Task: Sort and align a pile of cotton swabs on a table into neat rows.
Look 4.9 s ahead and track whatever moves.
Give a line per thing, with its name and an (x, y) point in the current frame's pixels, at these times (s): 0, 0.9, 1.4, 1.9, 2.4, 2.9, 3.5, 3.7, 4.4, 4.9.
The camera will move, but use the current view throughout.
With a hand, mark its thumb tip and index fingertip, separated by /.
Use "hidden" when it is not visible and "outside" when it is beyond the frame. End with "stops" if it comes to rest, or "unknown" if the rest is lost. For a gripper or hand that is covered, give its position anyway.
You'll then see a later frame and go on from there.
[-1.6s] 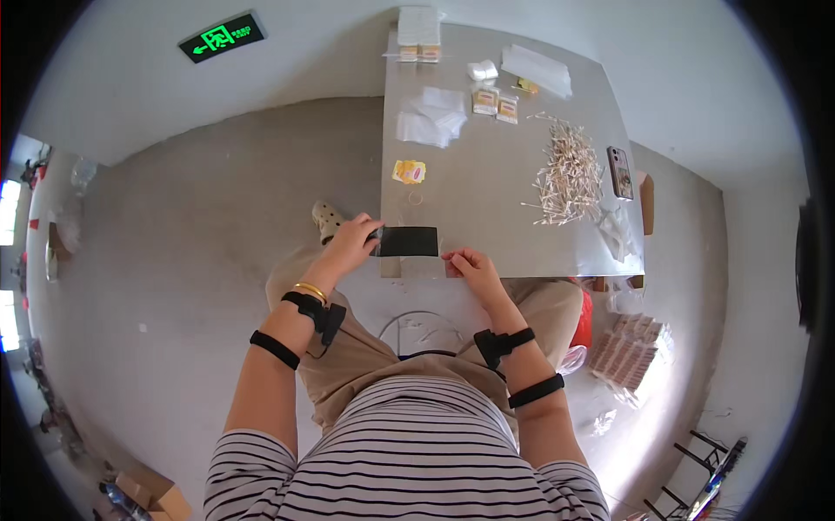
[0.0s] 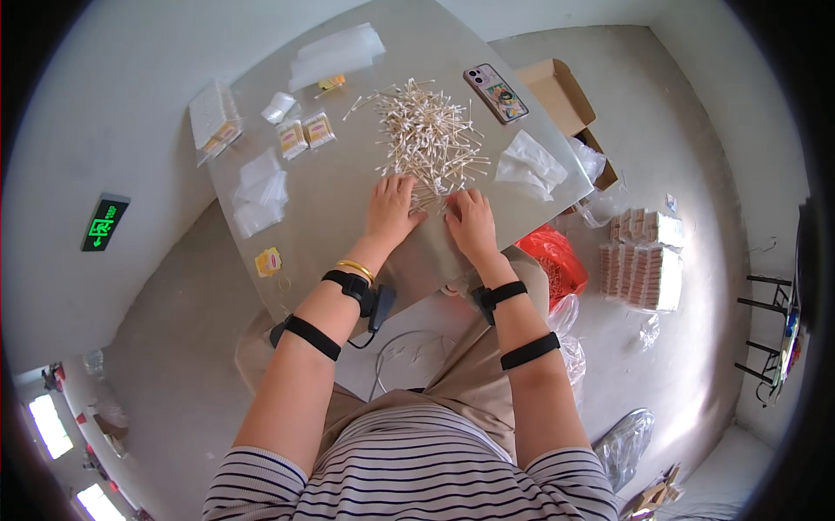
bunch of cotton swabs: (425, 198) (342, 216) (347, 212) (341, 223) (338, 230) (346, 228) (348, 223) (347, 225) (350, 230) (350, 212)
left hand: (420, 214)/(412, 184) (331, 233)/(327, 228) (329, 224)/(330, 220) (325, 238)/(320, 219) (324, 243)/(320, 230) (323, 242)/(320, 238) (320, 245)/(319, 242) (320, 250)/(319, 246) (367, 251)/(341, 213) (371, 232)/(335, 191)
right hand: (449, 219)/(449, 201) (381, 235)/(381, 232) (352, 250)/(351, 248) (367, 238)/(366, 216) (367, 236)/(356, 214) (380, 223)/(380, 219) (393, 207)/(393, 203) (392, 205)/(392, 201) (379, 217)/(368, 203) (385, 233)/(383, 227)

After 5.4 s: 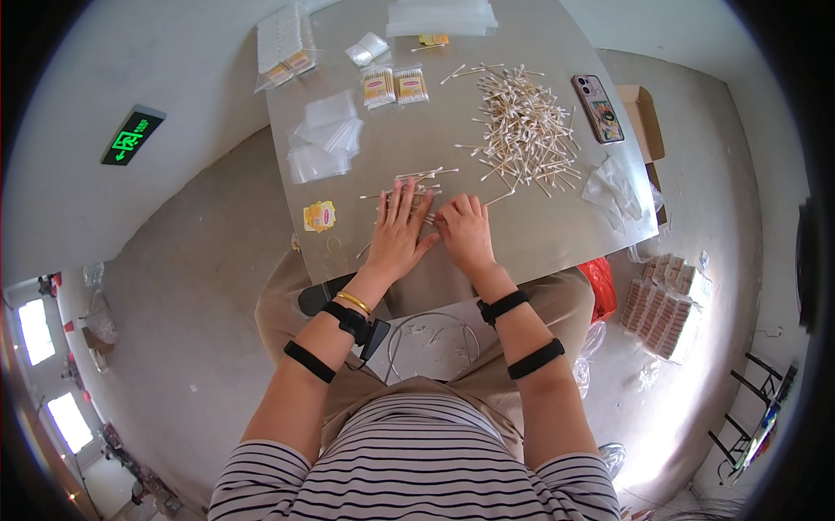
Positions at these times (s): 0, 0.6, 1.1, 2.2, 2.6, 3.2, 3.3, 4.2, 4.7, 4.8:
left hand: (440, 237)/(426, 189) (373, 247)/(364, 238) (403, 234)/(400, 216) (425, 219)/(405, 181) (425, 219)/(403, 180) (426, 219)/(405, 178) (426, 220)/(403, 178) (426, 223)/(400, 178) (429, 222)/(406, 180) (430, 225)/(410, 183)
right hand: (438, 223)/(439, 218) (412, 235)/(419, 206) (426, 219)/(420, 199) (448, 174)/(451, 163) (447, 165)/(449, 157) (415, 172)/(415, 167) (419, 168)/(420, 165) (418, 195)/(426, 193) (420, 159)/(422, 156) (420, 158)/(420, 154)

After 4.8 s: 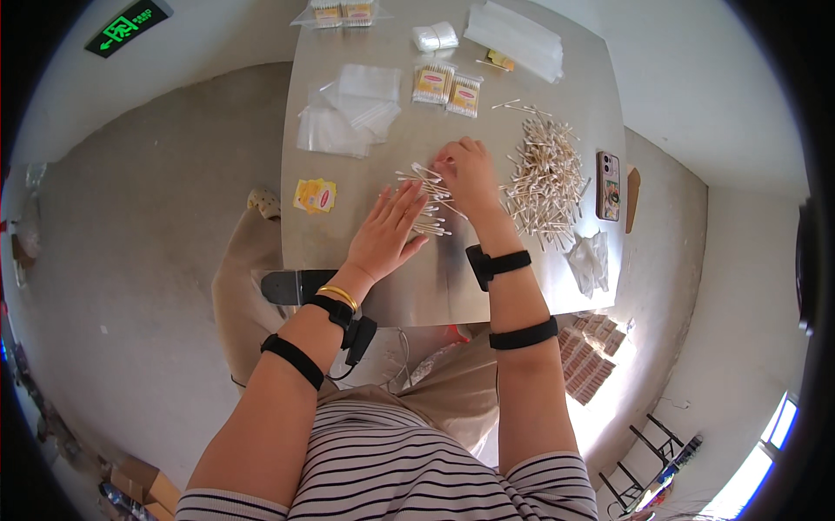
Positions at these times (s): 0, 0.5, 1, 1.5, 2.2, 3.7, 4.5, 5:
left hand: (424, 239)/(425, 192) (421, 200)/(426, 167) (432, 191)/(421, 145) (439, 186)/(406, 142) (412, 173)/(412, 167) unknown
right hand: (439, 169)/(441, 166) (460, 216)/(463, 211) (456, 162)/(459, 162) (464, 173)/(464, 168) (442, 180)/(435, 179) (444, 197)/(456, 170) (458, 217)/(457, 198) (450, 212)/(455, 195)

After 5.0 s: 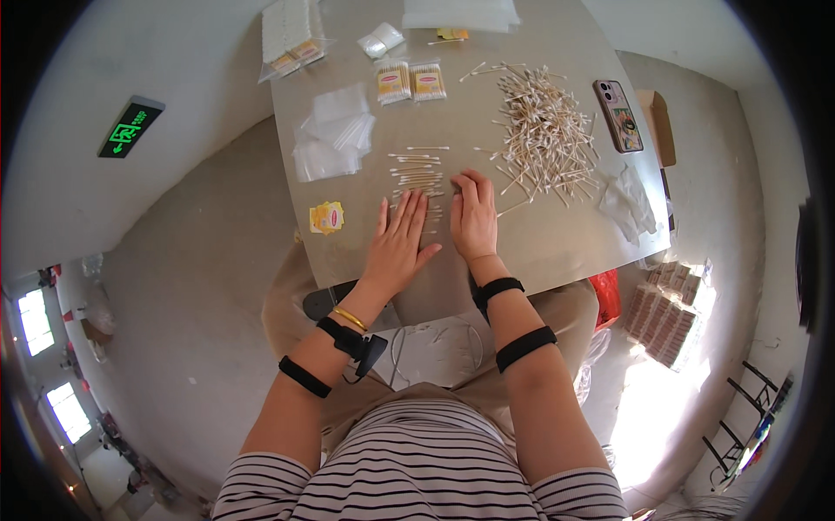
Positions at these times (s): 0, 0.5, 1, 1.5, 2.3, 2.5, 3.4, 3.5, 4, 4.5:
left hand: (440, 247)/(423, 198) (436, 247)/(425, 196) (434, 237)/(420, 188) (393, 223)/(397, 219) (416, 246)/(414, 238) (420, 240)/(421, 220) (417, 200)/(389, 160) (421, 193)/(394, 152) (419, 166)/(395, 128) (407, 163)/(410, 137)

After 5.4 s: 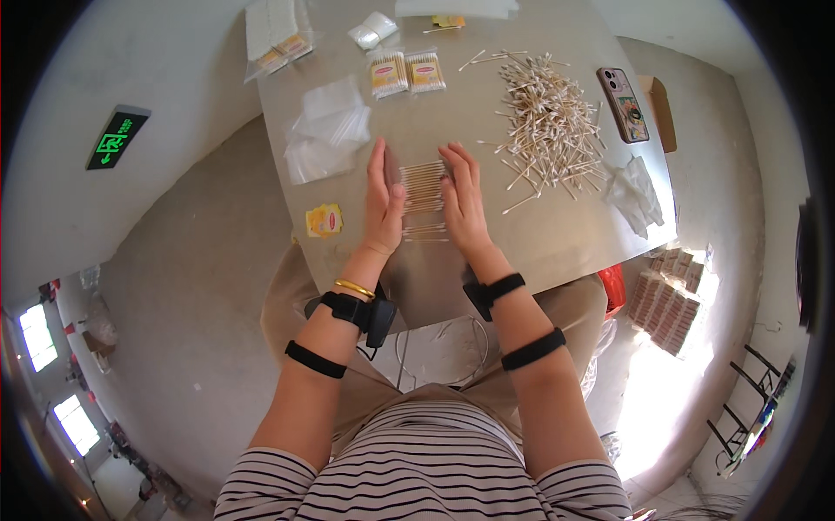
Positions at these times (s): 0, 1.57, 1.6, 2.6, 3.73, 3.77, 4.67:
small bunch of cotton swabs: hidden hidden hidden (528, 183) (438, 242) (438, 240) (445, 225)
left hand: (404, 186)/(385, 142) (443, 246)/(429, 191) (443, 242)/(428, 187) (434, 230)/(406, 166) (450, 279)/(432, 237) (450, 276)/(432, 234) (464, 255)/(439, 210)
right hand: (447, 184)/(442, 153) (469, 211)/(466, 186) (468, 211)/(465, 186) (528, 195)/(524, 171) (462, 237)/(463, 226) (470, 237)/(471, 226) (533, 219)/(534, 218)

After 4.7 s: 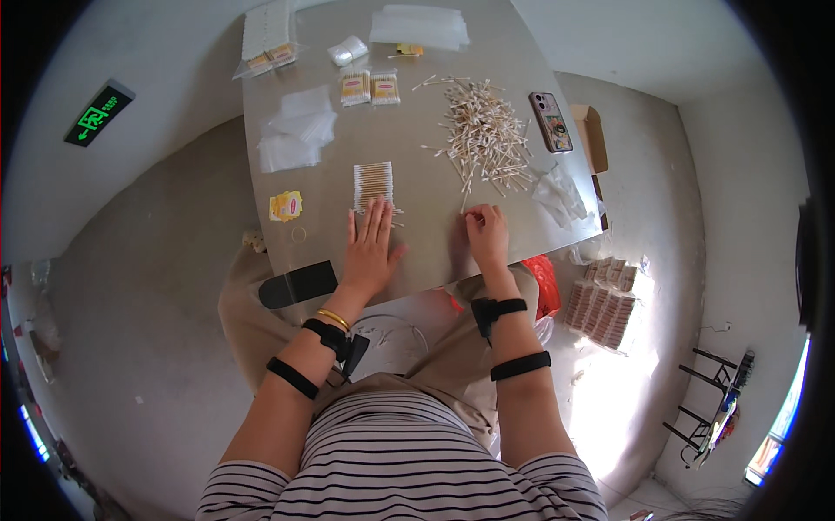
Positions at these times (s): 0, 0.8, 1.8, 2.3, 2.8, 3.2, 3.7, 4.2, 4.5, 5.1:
small bunch of cotton swabs: (390, 219) (381, 222) (384, 231) (385, 230) (387, 230) (382, 230) (378, 222) stops
right hand: (468, 217)/(469, 216) (394, 235)/(397, 226) (398, 224)/(400, 217) (398, 220)/(400, 216) (397, 209)/(398, 208) (403, 242)/(407, 228) (396, 225)/(397, 217) (389, 225)/(389, 220) (389, 221)/(391, 218) (398, 232)/(396, 223)

